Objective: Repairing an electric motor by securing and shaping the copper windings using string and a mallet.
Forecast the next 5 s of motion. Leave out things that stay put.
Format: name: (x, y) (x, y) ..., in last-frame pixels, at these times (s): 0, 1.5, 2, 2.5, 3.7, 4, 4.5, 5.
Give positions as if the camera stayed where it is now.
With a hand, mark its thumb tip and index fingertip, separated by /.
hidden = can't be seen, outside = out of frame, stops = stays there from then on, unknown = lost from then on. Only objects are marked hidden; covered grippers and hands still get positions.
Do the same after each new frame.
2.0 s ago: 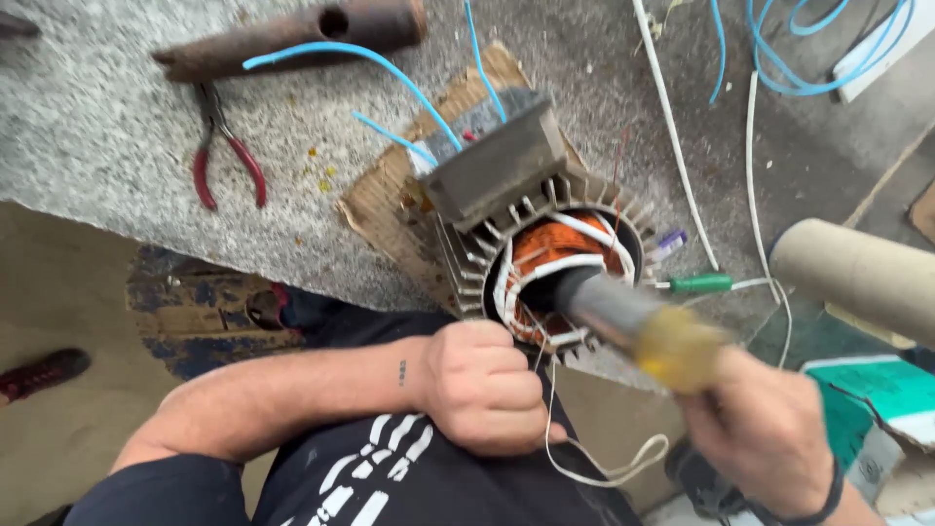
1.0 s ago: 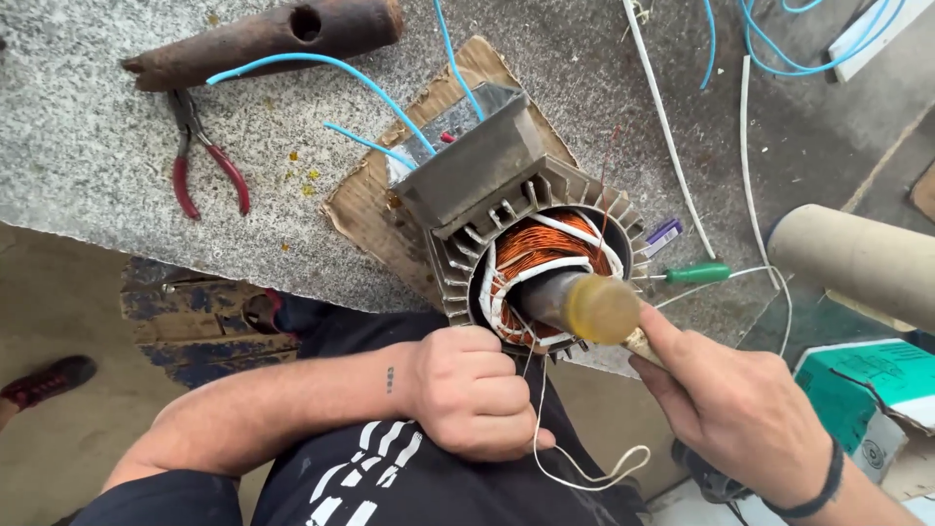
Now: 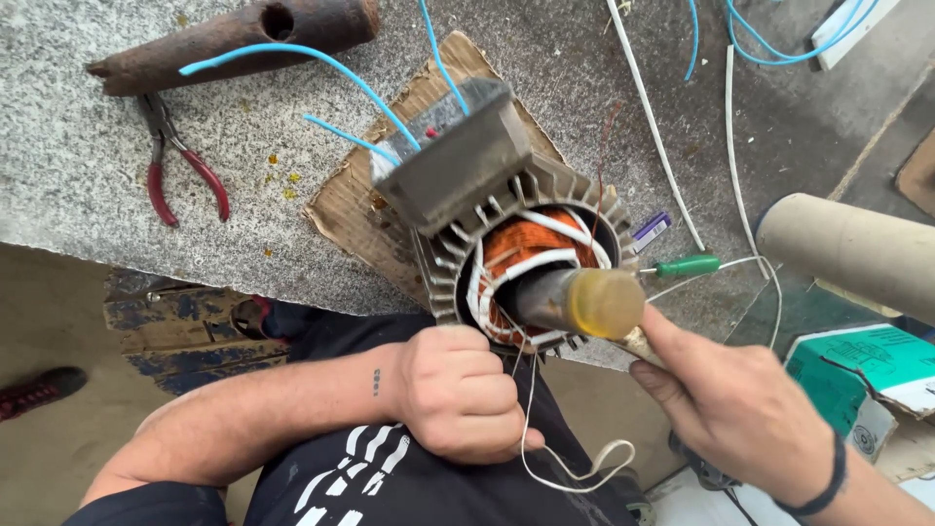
mallet with yellow and black head: (606, 313) (591, 324) (575, 329) (612, 297) (765, 232) (686, 123) (689, 131) (689, 131)
left hand: (544, 441)/(484, 421) (546, 445)/(488, 425) (545, 446)/(489, 427) (549, 445)/(485, 428) (545, 448)/(486, 426) (539, 450)/(478, 423) (537, 451)/(476, 427) (551, 459)/(480, 436)
right hand: (654, 372)/(645, 314) (613, 370)/(613, 326) (614, 369)/(622, 324) (656, 375)/(646, 335) (708, 289)/(763, 229) (684, 187)/(709, 130) (556, 361)/(534, 313) (541, 376)/(557, 342)

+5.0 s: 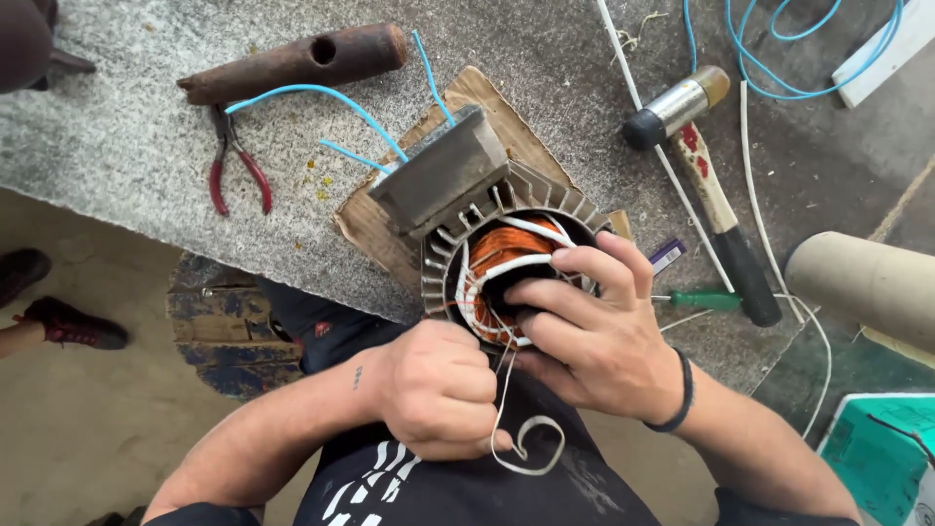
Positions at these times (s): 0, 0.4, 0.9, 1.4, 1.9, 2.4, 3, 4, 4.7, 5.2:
thin white lacing string: (495, 431) (497, 414) (529, 432) (566, 440) (550, 476) (496, 446) (472, 462) (522, 354) (548, 347) (505, 308)
left hand: (511, 441)/(451, 417) (509, 432)/(451, 407) (546, 450)/(493, 430) (542, 449)/(499, 420) (557, 485)/(514, 440) (504, 338)/(510, 331) (512, 333)/(500, 332) (505, 338)/(496, 338) (520, 338)/(492, 347) (503, 338)/(488, 330)
right hand: (512, 363)/(537, 340) (516, 360)/(516, 323) (531, 384)/(516, 357) outside (532, 415)/(509, 377) (517, 422)/(506, 404) (532, 440)/(510, 415) (533, 354)/(543, 355) (598, 374)/(563, 367) (540, 333)/(511, 358)

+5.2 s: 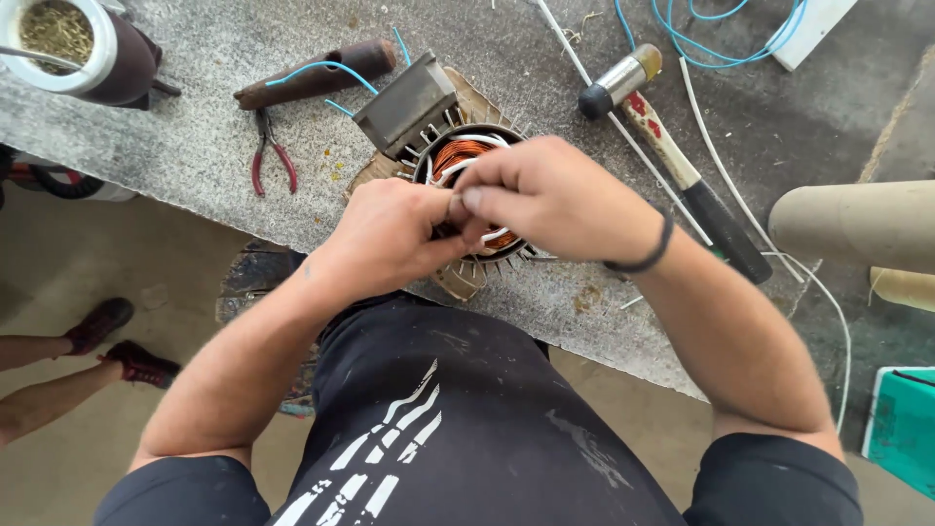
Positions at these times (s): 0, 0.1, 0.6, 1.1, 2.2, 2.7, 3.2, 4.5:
thin white lacing string: (456, 197) (448, 184) (482, 149) (501, 131) (478, 187) (481, 178) (477, 87) (484, 222)
left hand: (467, 244)/(453, 236) (469, 243)/(455, 233) (475, 239)/(464, 241) (467, 246)/(462, 243) (462, 225)/(449, 229) (455, 218)/(447, 225) (457, 224)/(451, 230) (450, 233)/(446, 243)
right hand: (474, 196)/(456, 224) (464, 182)/(447, 207) (471, 165)/(487, 177) (514, 76)/(501, 98) (477, 229)/(499, 214) (491, 201)/(475, 196) (467, 164)/(498, 189) (464, 240)/(506, 284)

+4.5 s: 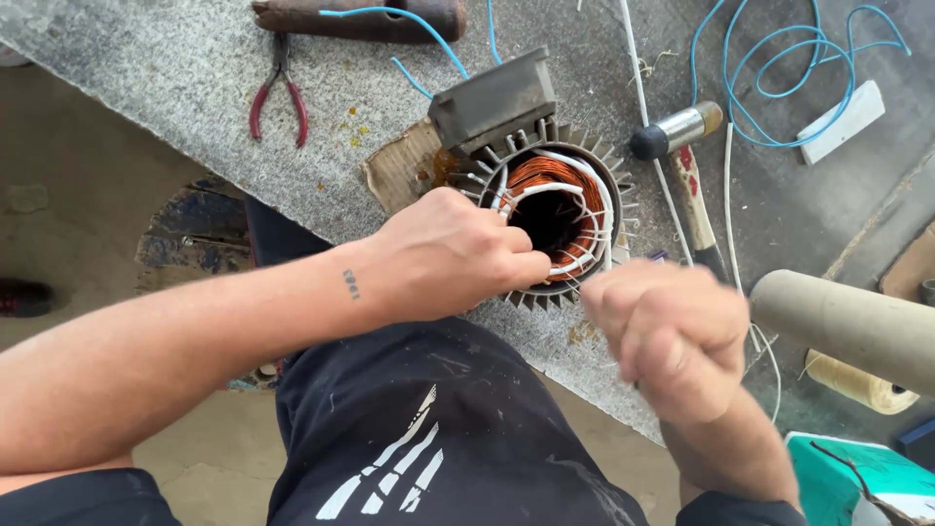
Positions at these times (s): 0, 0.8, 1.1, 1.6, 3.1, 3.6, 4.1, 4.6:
thin white lacing string: (584, 278) (705, 335) (698, 285) (687, 213) (630, 184) (632, 188) (617, 184) (612, 176)
flat wooden stick with white tape: (621, 245) (621, 245) (621, 245) (621, 245) (552, 322) (595, 354) (599, 309) (608, 369)
left hand: (504, 260)/(501, 271) (592, 269)/(577, 278) (599, 272)/(578, 283) (592, 261)/(544, 272) (593, 233)/(555, 232) (596, 234)/(549, 235) (587, 217)/(541, 222) (589, 215)/(543, 219)
right hand: (650, 341)/(633, 372) (661, 369)/(665, 377) (682, 394)/(669, 400) (741, 234)/(707, 218) (555, 337)/(576, 333) (555, 339)/(555, 356) (764, 393)/(697, 368) (570, 361)/(561, 355)

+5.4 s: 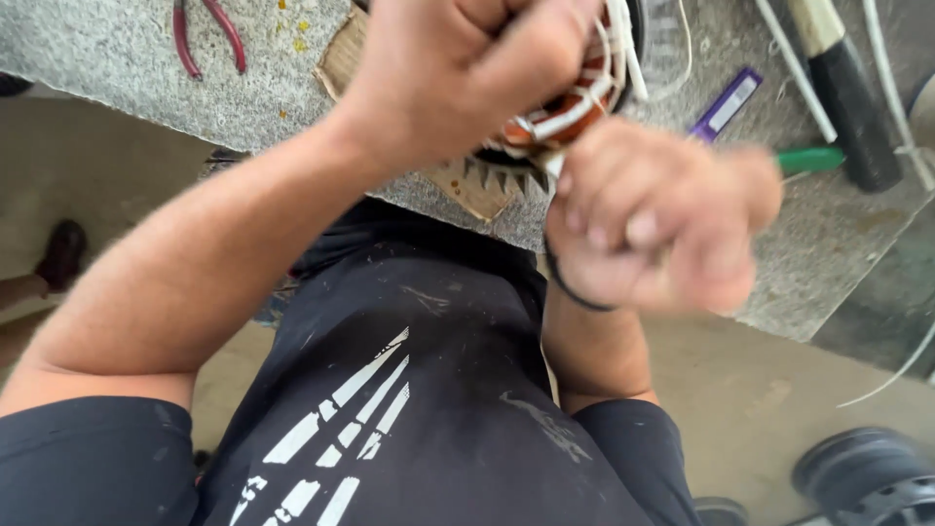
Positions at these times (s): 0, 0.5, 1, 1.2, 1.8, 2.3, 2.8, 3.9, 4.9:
thin white lacing string: (679, 58) hidden hidden hidden (543, 78) (549, 51) (619, 82) outside (631, 36)
flat wooden stick with white tape: (557, 165) (631, 189) (516, 160) (516, 168) (459, 170) (478, 170) (657, 381) (628, 184) (566, 207)
right hand: (735, 206)/(655, 215) (831, 230)/(782, 263) (736, 224)/(649, 210) (722, 282)/(618, 263) (706, 268)/(614, 222) (710, 245)/(621, 225) outside/(773, 353) (613, 260)/(611, 266) (653, 48)/outside

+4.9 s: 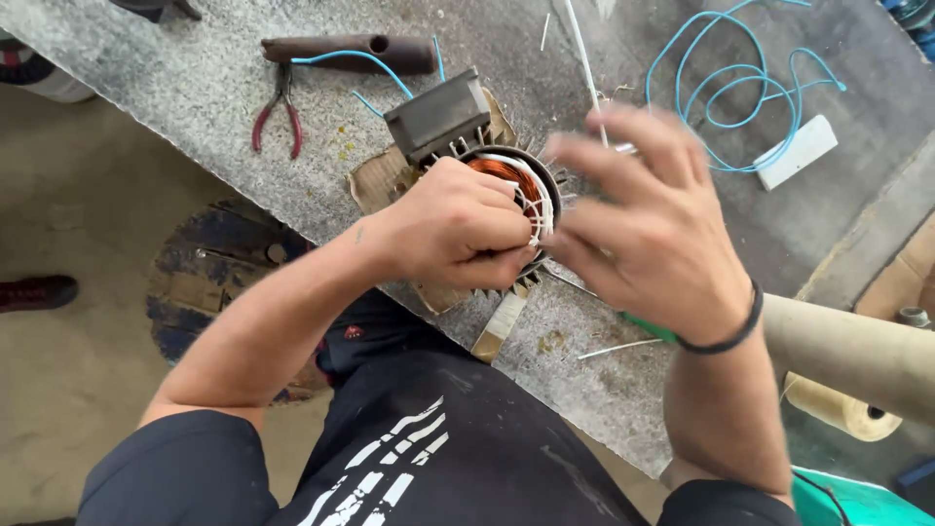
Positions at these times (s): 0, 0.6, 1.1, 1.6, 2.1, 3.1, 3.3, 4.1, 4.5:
thin white lacing string: (538, 234) (520, 248) (541, 279) (552, 274) (578, 230) (569, 195) (569, 192) (566, 155) (556, 148)
flat wooden stick with white tape: (501, 321) (501, 321) (501, 321) (501, 321) (501, 321) (639, 359) (587, 310) hidden hidden
left hand: (531, 240)/(486, 246) (492, 232)/(511, 239) (489, 225)/(484, 253) (506, 261)/(505, 256) (534, 253)/(504, 257) (539, 223)/(509, 233) (536, 221)/(503, 228) (524, 233)/(517, 240) (516, 233)/(501, 246)
right hand: (544, 244)/(569, 225) (585, 262)/(587, 319) (556, 424)/(566, 429) (556, 413)/(559, 421) (651, 369)/(593, 332) (707, 446)/(719, 407) (684, 369)/(685, 336) (539, 293)/(525, 310) (578, 268)/(545, 285)

